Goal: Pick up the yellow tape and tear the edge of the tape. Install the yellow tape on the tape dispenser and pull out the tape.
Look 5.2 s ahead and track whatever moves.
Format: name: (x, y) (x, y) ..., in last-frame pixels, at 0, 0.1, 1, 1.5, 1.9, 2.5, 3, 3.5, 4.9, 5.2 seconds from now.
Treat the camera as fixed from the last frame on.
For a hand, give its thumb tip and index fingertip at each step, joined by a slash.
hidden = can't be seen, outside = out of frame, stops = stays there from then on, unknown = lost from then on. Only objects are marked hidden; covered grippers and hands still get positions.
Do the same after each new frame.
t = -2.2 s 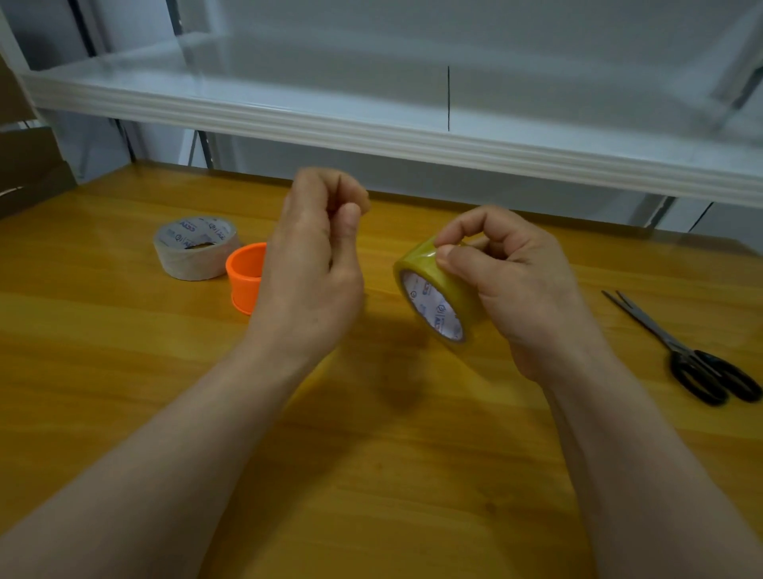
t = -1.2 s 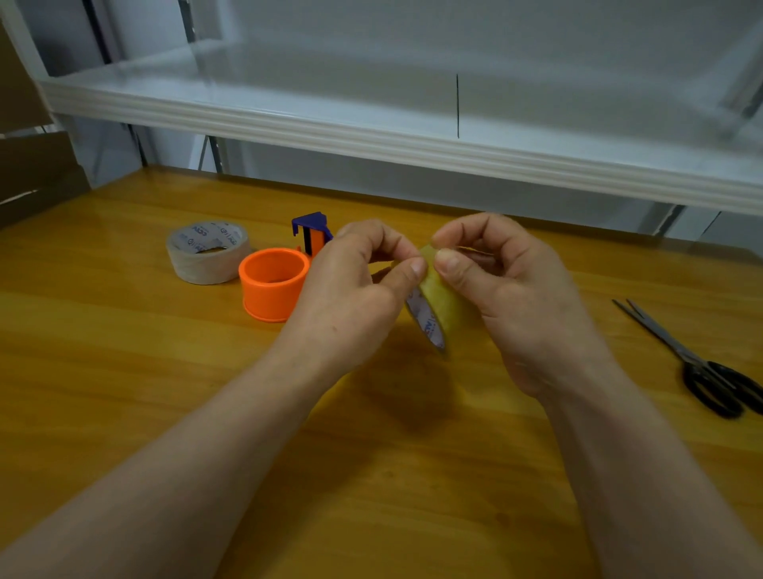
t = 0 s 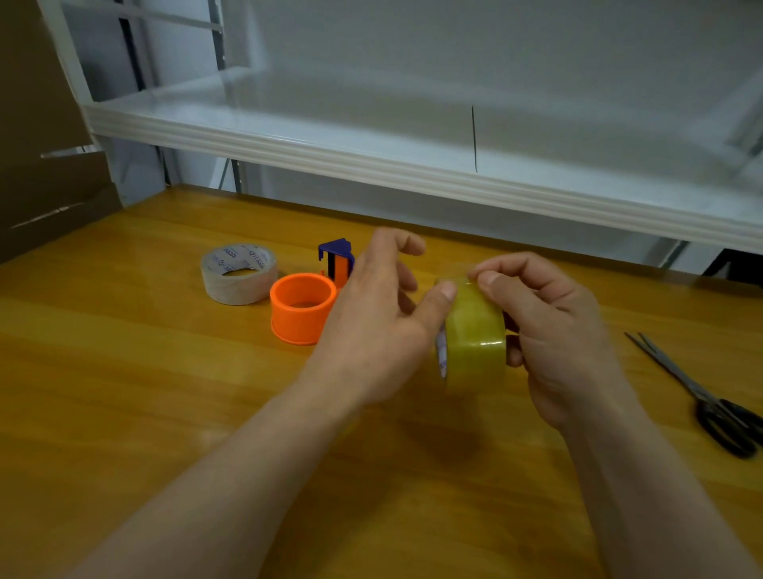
yellow tape roll: (472, 334) (473, 330) (290, 252) (319, 265) (336, 275) (354, 284) (347, 291) (356, 285) (404, 251) (414, 256)
blue and orange tape dispenser: (317, 296) (317, 296) (343, 301) (375, 293) (456, 245) (398, 227) (369, 246) (376, 235) (383, 305) (394, 330)
left hand: (455, 283)/(433, 247) (458, 289)/(441, 267) (263, 202)/(269, 189) (294, 215)/(306, 200) (315, 227)/(324, 212) (343, 242)/(351, 235) (338, 241)/(346, 239) (344, 243)/(372, 236) (376, 259)/(388, 253) (404, 282)/(404, 273)
right hand: (480, 276)/(472, 282) (482, 272)/(473, 278) (352, 260)/(374, 274) (409, 272)/(414, 273) (451, 263)/(498, 239) (372, 290)/(434, 220) (353, 318)/(387, 240) (358, 305)/(411, 224) (435, 262)/(424, 254) (421, 291)/(419, 258)

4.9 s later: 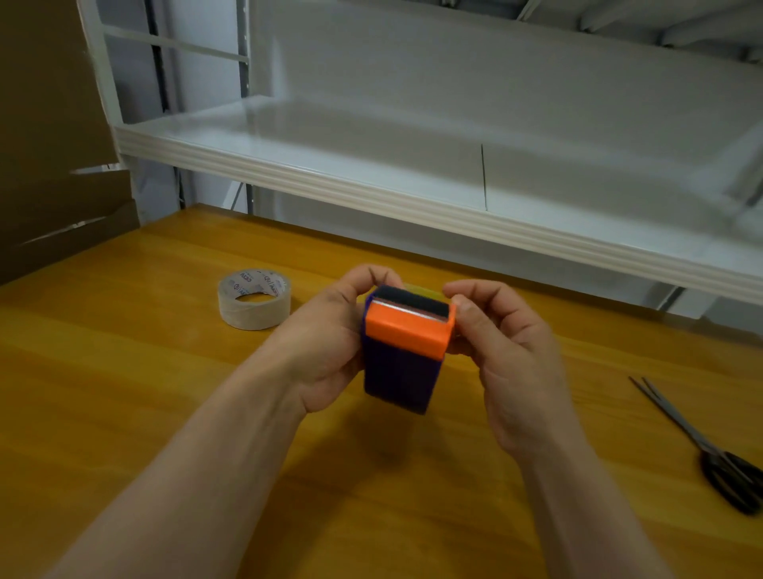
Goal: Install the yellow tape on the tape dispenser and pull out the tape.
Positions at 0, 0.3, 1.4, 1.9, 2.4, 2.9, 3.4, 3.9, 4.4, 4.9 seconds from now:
yellow tape roll: (424, 294) (433, 299) (464, 317) (472, 314) (479, 312) (473, 301) (482, 301) (503, 327) (494, 319) (494, 306)
blue and orange tape dispenser: (405, 349) (415, 374) (462, 373) (470, 361) (477, 360) (461, 346) (478, 347) (505, 378) (492, 365) (486, 351)
left hand: (396, 298)/(410, 296) (422, 323)/(424, 316) (471, 306)/(463, 275) (483, 403)/(485, 335) (480, 401)/(484, 345) (460, 390)/(468, 349) (489, 391)/(489, 333) (508, 427)/(515, 370) (507, 412)/(506, 354) (492, 402)/(499, 350)
right hand: (454, 306)/(443, 297) (442, 336)/(439, 301) (478, 317)/(479, 319) (489, 318)/(490, 320) (495, 304)/(499, 311) (495, 295)/(498, 298) (513, 278)/(512, 282) (529, 287)/(540, 283) (519, 281)/(524, 286) (531, 276)/(540, 277)

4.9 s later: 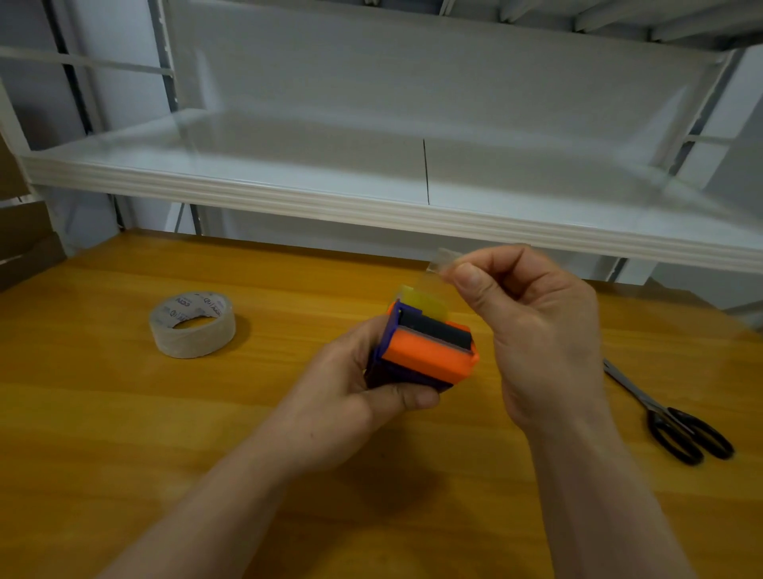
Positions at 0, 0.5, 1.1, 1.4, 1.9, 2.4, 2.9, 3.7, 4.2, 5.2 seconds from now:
yellow tape roll: (422, 302) (412, 291) (420, 291) (410, 286) (418, 289) (411, 289) (406, 287) (397, 281) (365, 261) (331, 235)
blue and orange tape dispenser: (422, 349) (413, 336) (412, 345) (408, 338) (412, 345) (412, 346) (410, 346) (400, 339) (374, 318) (355, 311)
left hand: (433, 399)/(435, 345) (425, 389)/(425, 342) (422, 393)/(429, 346) (418, 387)/(421, 343) (423, 392)/(433, 340) (426, 391)/(438, 338) (422, 390)/(436, 349) (423, 378)/(420, 341) (404, 351)/(402, 309) (352, 337)/(354, 312)
right hand: (454, 268)/(459, 268) (451, 285)/(449, 273) (453, 316)/(453, 314) (448, 313)/(443, 312) (458, 315)/(445, 316) (438, 317)/(429, 316) (433, 328)/(428, 327) (424, 334)/(418, 319) (393, 316)/(385, 293) (380, 322)/(368, 299)

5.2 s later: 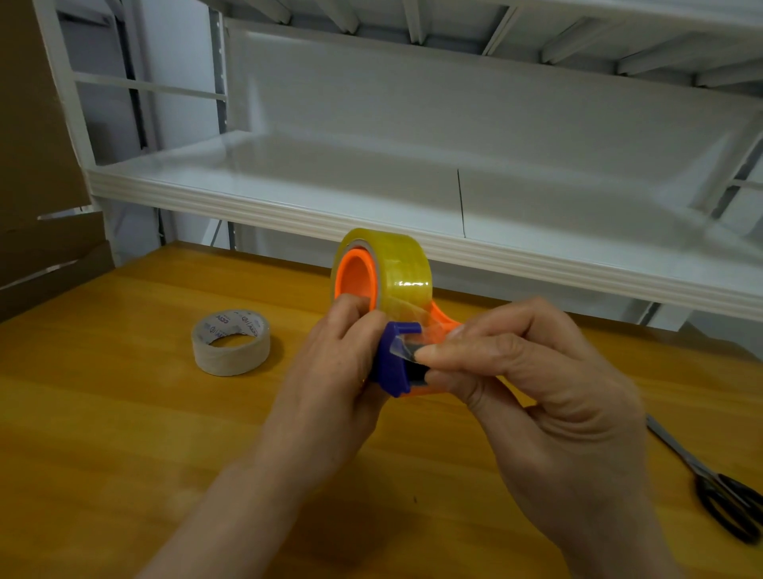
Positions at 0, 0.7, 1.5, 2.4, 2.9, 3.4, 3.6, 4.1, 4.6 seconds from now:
yellow tape roll: (386, 276) (398, 284) (411, 290) (412, 286) (427, 292) (406, 282) (406, 284) (433, 300) (418, 301)
blue and orange tape dispenser: (399, 349) (411, 353) (431, 355) (431, 353) (437, 354) (418, 347) (418, 347) (445, 353) (437, 351)
left hand: (395, 375)/(398, 350) (410, 379)/(412, 354) (424, 387)/(427, 359) (432, 384)/(434, 359) (461, 407)/(466, 360) (444, 380)/(448, 342) (449, 378)/(449, 339) (468, 412)/(471, 352) (464, 396)/(461, 341)
right hand: (435, 370)/(426, 348) (452, 361)/(446, 343) (473, 354)/(477, 336) (476, 351)/(475, 339) (466, 361)/(463, 358) (446, 365)/(438, 389) (452, 358)/(459, 347) (475, 335)/(493, 321) (473, 345)/(485, 331)

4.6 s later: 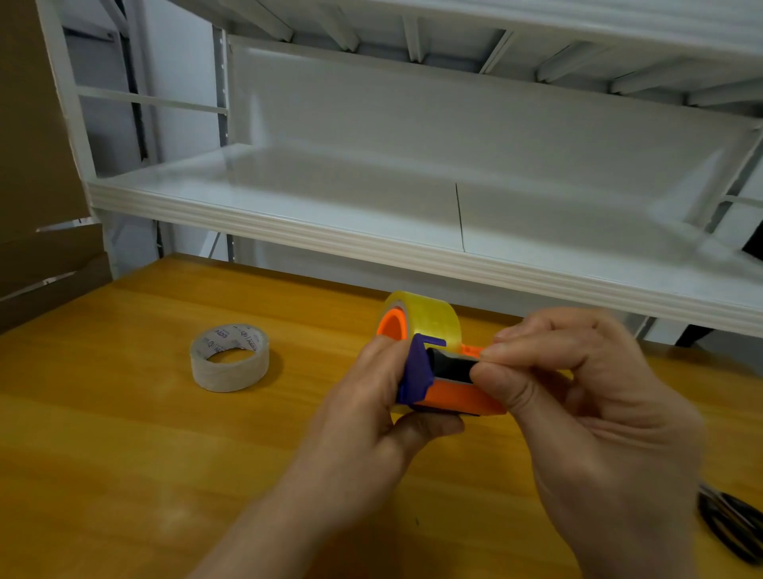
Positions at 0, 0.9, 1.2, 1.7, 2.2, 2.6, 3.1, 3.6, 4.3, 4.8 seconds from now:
yellow tape roll: (423, 321) (418, 316) hidden hidden hidden (390, 458) (388, 467) (386, 439) (396, 433) (404, 429)
blue and orange tape dispenser: (441, 371) (419, 365) (425, 386) (415, 401) (420, 399) (433, 412) (431, 422) (425, 393) (410, 395) (382, 354)
left hand: (469, 417)/(465, 361) (452, 411)/(445, 354) (455, 406)/(451, 367) (444, 401)/(436, 372) (456, 413)/(434, 384) (438, 385)/(376, 320) (430, 384)/(414, 337) (402, 346)/(381, 311) (345, 311)/(336, 322) (313, 303)/(319, 315)
right hand: (480, 368)/(492, 355) (468, 370)/(457, 322) (444, 386)/(441, 310) (378, 479)/(422, 299) (386, 460)/(426, 301) (405, 479)/(428, 316) (402, 501)/(422, 309) (396, 476)/(430, 308) (383, 482)/(386, 344) (383, 411)/(359, 332)

